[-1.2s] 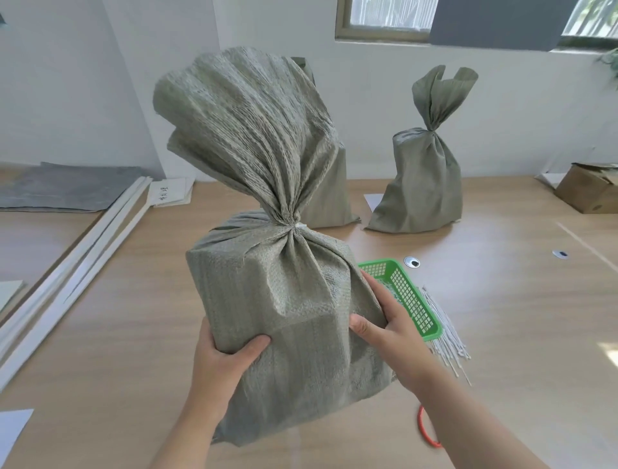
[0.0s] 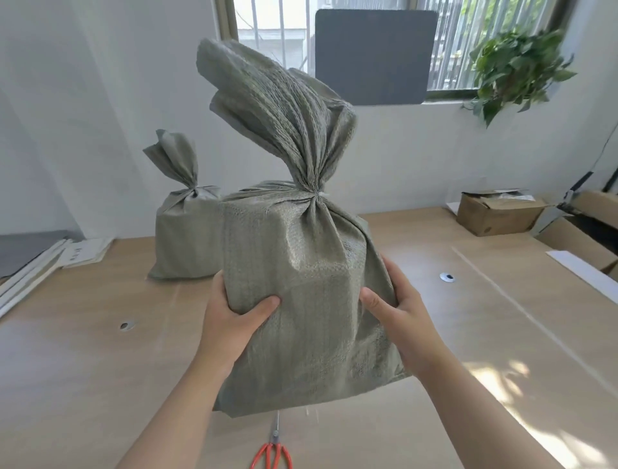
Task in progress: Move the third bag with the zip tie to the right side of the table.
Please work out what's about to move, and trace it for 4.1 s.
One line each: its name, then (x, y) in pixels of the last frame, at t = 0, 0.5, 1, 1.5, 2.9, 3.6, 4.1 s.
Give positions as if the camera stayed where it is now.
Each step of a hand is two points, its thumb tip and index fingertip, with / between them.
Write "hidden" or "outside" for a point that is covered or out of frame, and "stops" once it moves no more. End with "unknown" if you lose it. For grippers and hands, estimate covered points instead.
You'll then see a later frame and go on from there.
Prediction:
gray-green woven sack with zip tie: (307, 266) (459, 231) (481, 202) (475, 180) (421, 188) stops
left hand: (280, 302)/(252, 273) (451, 255)/(412, 234) (465, 226)/(438, 211) (465, 200)/(441, 188) (414, 203)/(398, 193) (409, 209)/(392, 199) (412, 206)/(388, 196)
right hand: (359, 291)/(368, 251) (517, 244)/(507, 219) (534, 212)/(525, 195) (513, 187)/(508, 172) (446, 199)/(444, 186) (444, 201)/(443, 189) (447, 201)/(449, 187)

